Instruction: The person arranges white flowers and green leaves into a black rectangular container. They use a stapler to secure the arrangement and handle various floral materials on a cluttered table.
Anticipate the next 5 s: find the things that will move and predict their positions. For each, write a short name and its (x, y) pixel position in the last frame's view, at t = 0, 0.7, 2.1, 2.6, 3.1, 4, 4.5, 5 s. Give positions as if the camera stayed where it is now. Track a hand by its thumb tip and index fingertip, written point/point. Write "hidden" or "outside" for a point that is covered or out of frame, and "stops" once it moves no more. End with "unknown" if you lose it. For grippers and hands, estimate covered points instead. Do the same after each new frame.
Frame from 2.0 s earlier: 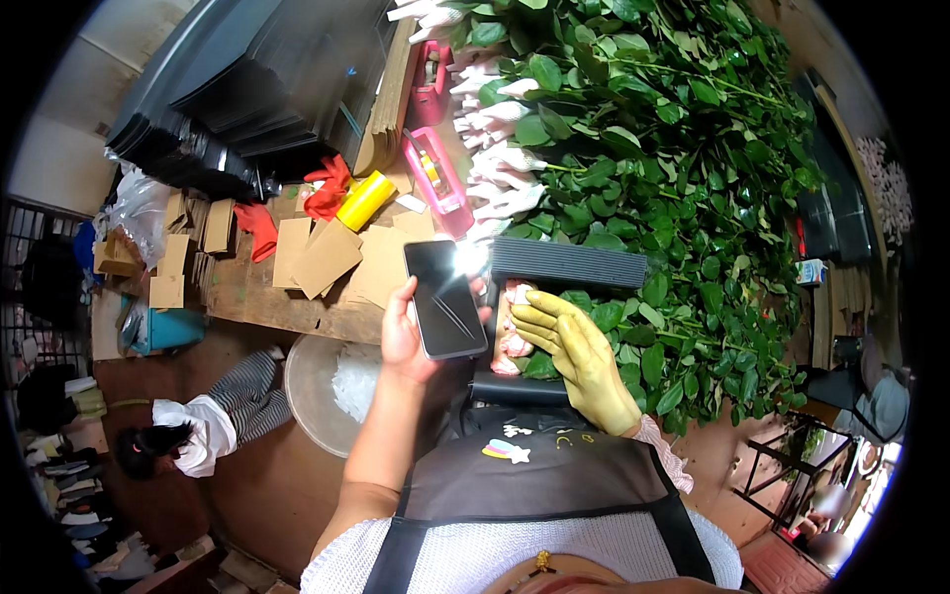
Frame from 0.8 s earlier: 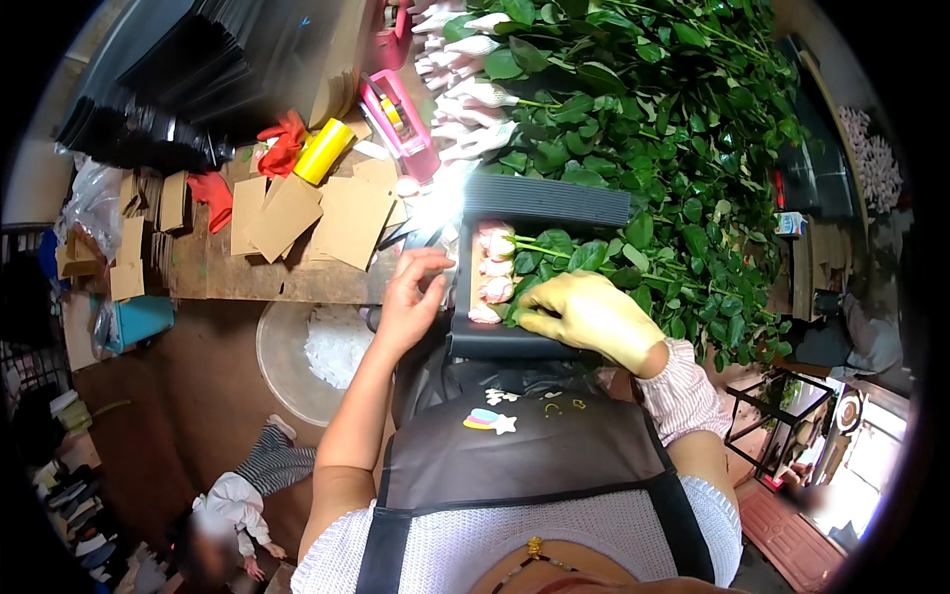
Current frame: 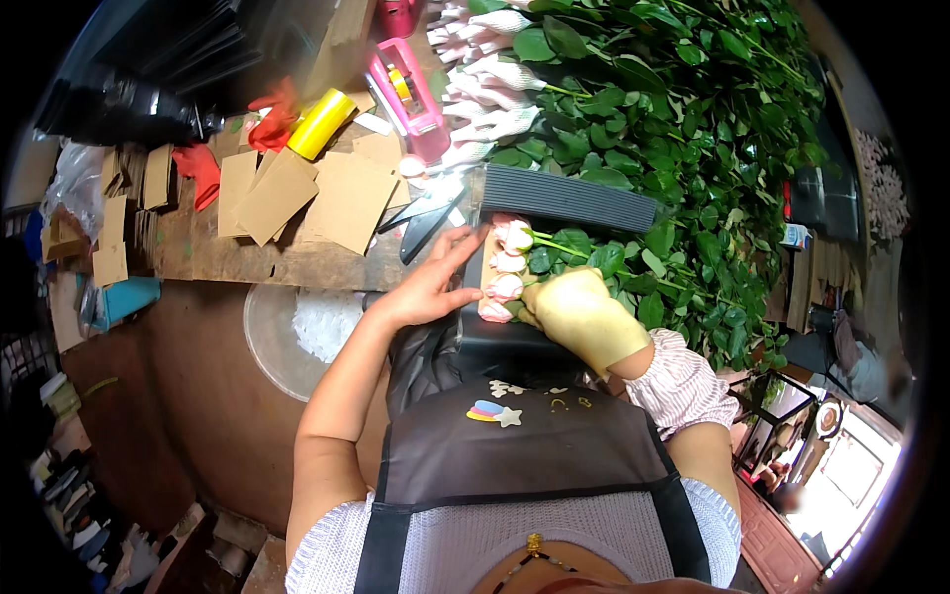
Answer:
pale pink rose with leafy stem: (540, 241) (540, 241) (536, 245) (533, 230) (531, 231) (498, 239) (509, 232) hidden
left hand: (482, 300)/(487, 228) (472, 291)/(488, 232) (503, 295)/(498, 239) (508, 271)/(489, 248) (508, 245)/(494, 224) (493, 250)/(481, 227) (497, 235)/(476, 222) (475, 228)/(486, 219)
right hand: (532, 314)/(545, 300) (520, 315)/(538, 310) (529, 276)/(533, 270) (534, 244)/(541, 234) (531, 252)/(540, 247) (508, 247)/(515, 234) (591, 393)/(598, 372) (613, 358)/(593, 332)

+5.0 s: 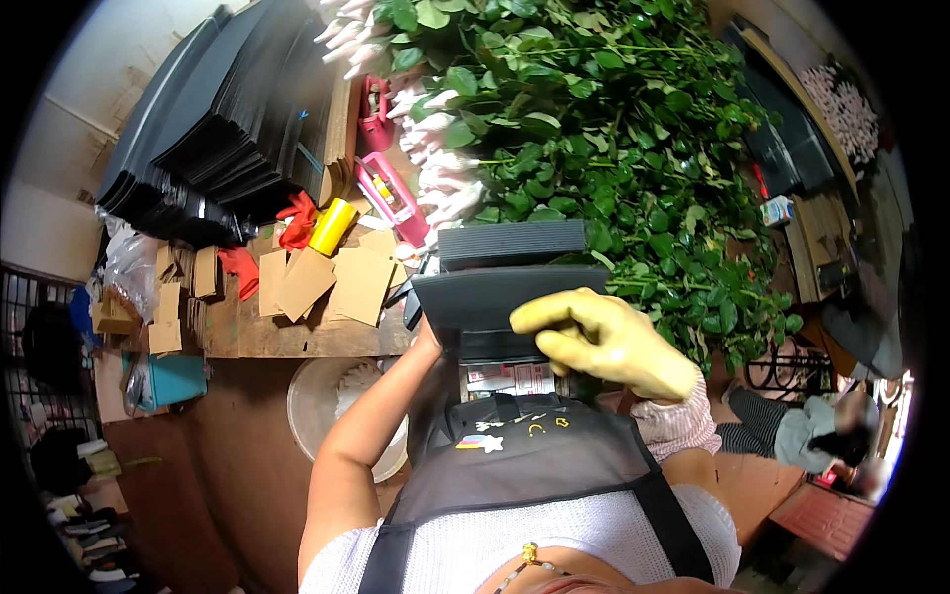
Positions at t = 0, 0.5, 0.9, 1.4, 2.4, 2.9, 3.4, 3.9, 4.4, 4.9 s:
black corrugated sheet: (505, 301) (513, 312) (511, 317) (505, 310) (569, 280) stops
brown cardboard square: hidden hidden hidden hidden (481, 302) (495, 293) (514, 297) (516, 288) stops
long-stemmed pale rose: hidden hidden hidden hidden hidden hidden hidden (608, 310) (603, 341) (553, 357)
left hand: (462, 291)/(471, 283) (449, 297)/(442, 300) (524, 344)/(530, 282) (528, 344)/(536, 286) (514, 341)/(527, 304) (477, 332)/(480, 318) (478, 338)/(482, 326) (473, 354)/(469, 292) (471, 360)/(477, 335) (477, 356)/(487, 336)
right hand: (549, 345)/(533, 331) (536, 321)/(550, 297) (537, 371)/(533, 336) (510, 344)/(525, 332) (488, 301)/(494, 309) (505, 301)/(524, 320) (603, 165)/(602, 157) (636, 314)/(625, 307) (614, 223)/(618, 217) (611, 183)/(610, 173)

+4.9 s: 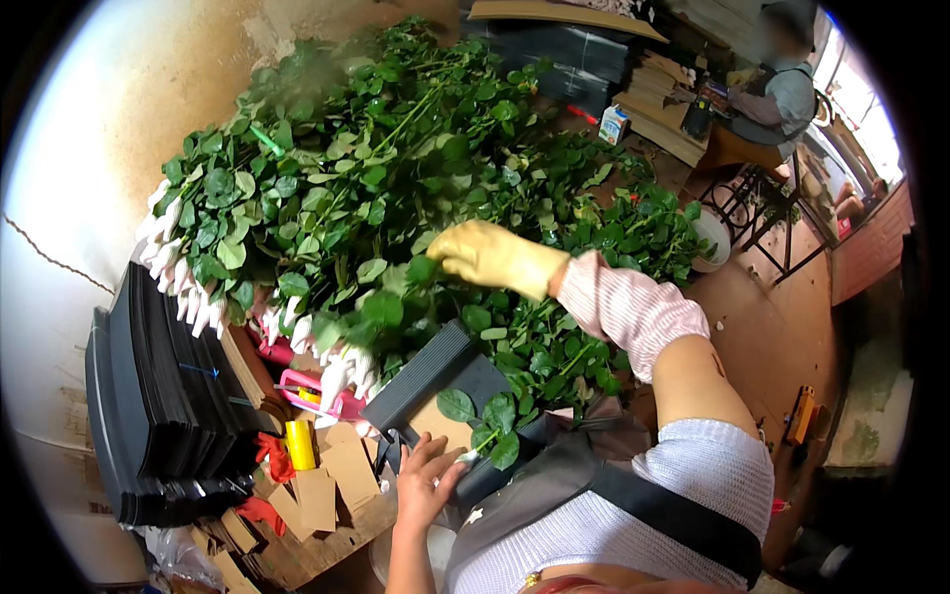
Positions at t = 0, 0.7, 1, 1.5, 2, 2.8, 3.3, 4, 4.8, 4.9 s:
long-stemmed pale rose: (430, 267) (545, 366) (528, 390) stops
long-stemmed pale rose: hidden hidden hidden (451, 210) (382, 179) stops
long-stemmed pale rose: hidden hidden hidden hidden hidden (469, 231) (554, 167) (553, 332) (522, 361) (522, 361)
left hand: (465, 469)/(461, 450) (468, 469)/(447, 443) (458, 454)/(442, 442) (458, 457)/(447, 442) (459, 457)/(449, 442) (460, 453)/(451, 438) (462, 450)/(453, 438) (454, 453)/(431, 422) stops
right hand: (446, 271)/(440, 264) (559, 346)/(548, 339) (494, 264)/(497, 259) (482, 206)/(482, 188) (486, 244)/(477, 237) (475, 226)/(454, 222) (585, 148)/(571, 138) (594, 310)/(567, 311) (470, 274)/(462, 268) (461, 249)/(443, 241)

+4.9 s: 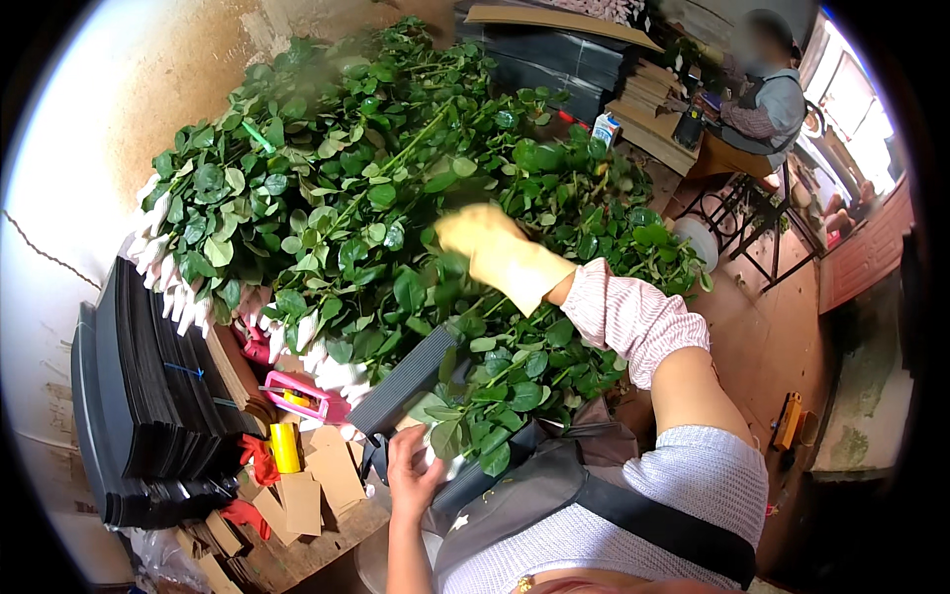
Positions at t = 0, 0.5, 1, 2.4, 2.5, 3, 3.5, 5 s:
long-stemmed pale rose: hidden hidden hidden (406, 197) (418, 192) (525, 335) (512, 340) (515, 342)
left hand: (438, 459)/(423, 429) (442, 456)/(426, 425) (441, 459)/(422, 431) (430, 437)/(419, 430) (432, 435)/(421, 429) (435, 439)/(385, 419) (438, 438)/(398, 417) (434, 448)/(411, 432)
right hand: (450, 252)/(433, 244) (498, 308)/(493, 301) (399, 219)/(398, 217) (470, 192)/(452, 168) (474, 189)/(451, 173) (575, 305)/(543, 309) (561, 307)/(534, 310) (434, 206)/(435, 199)

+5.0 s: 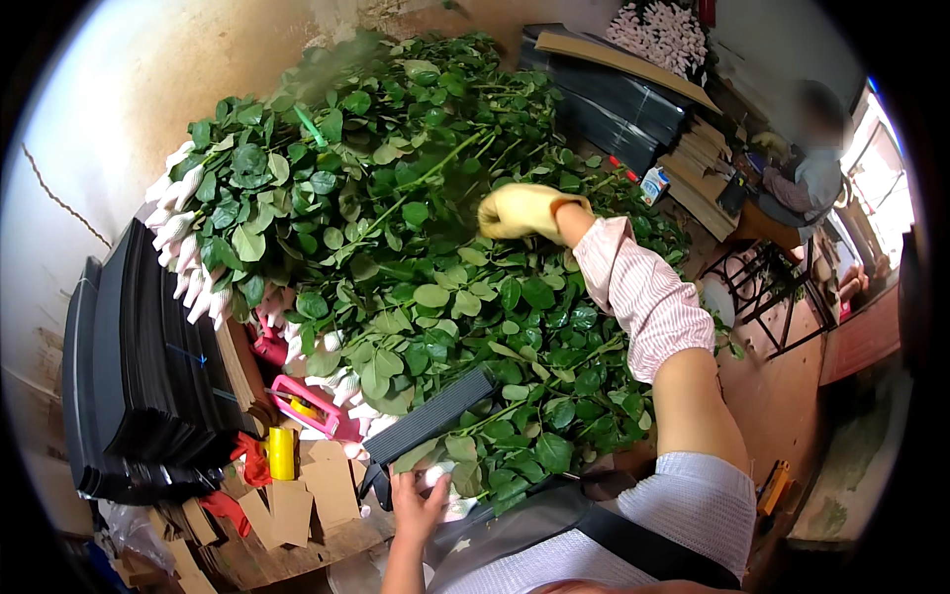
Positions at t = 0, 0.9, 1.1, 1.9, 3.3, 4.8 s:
long-stemmed pale rose: (482, 226) (474, 187) (531, 355) (488, 390) (490, 398) (507, 393)
left hand: (442, 479)/(421, 460) (447, 463)/(423, 448) (455, 467)/(434, 450) (460, 460)/(435, 437) (420, 449)/(423, 456) (407, 461)/(422, 473)
right hand: (487, 235)/(487, 227) (592, 182)/(566, 161) (627, 306)/(604, 298) (463, 427)/(466, 410) stops

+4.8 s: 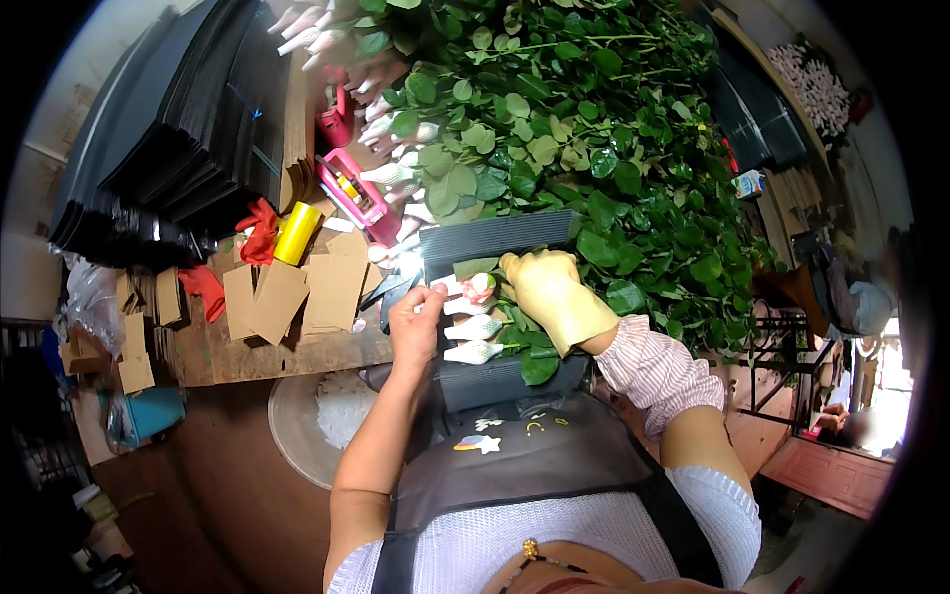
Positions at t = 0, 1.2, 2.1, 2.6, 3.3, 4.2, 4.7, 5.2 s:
long-stemmed pale rose: (531, 346) (531, 346) (518, 347) (510, 346) (507, 351) (519, 348) stops
left hand: (439, 284)/(446, 305) (461, 328)/(436, 333) (469, 340)/(467, 356) (385, 384)/(372, 367) (484, 349)/(448, 283) (483, 338)/(457, 295) (480, 317)/(466, 303) (481, 315)/(445, 284)
right hand: (509, 284)/(518, 269) (516, 330)/(520, 320) (518, 340)/(525, 332) (530, 339)/(524, 335) (530, 347)/(519, 340) (504, 314)/(512, 303) (512, 311)/(517, 300) (491, 289)/(506, 280)

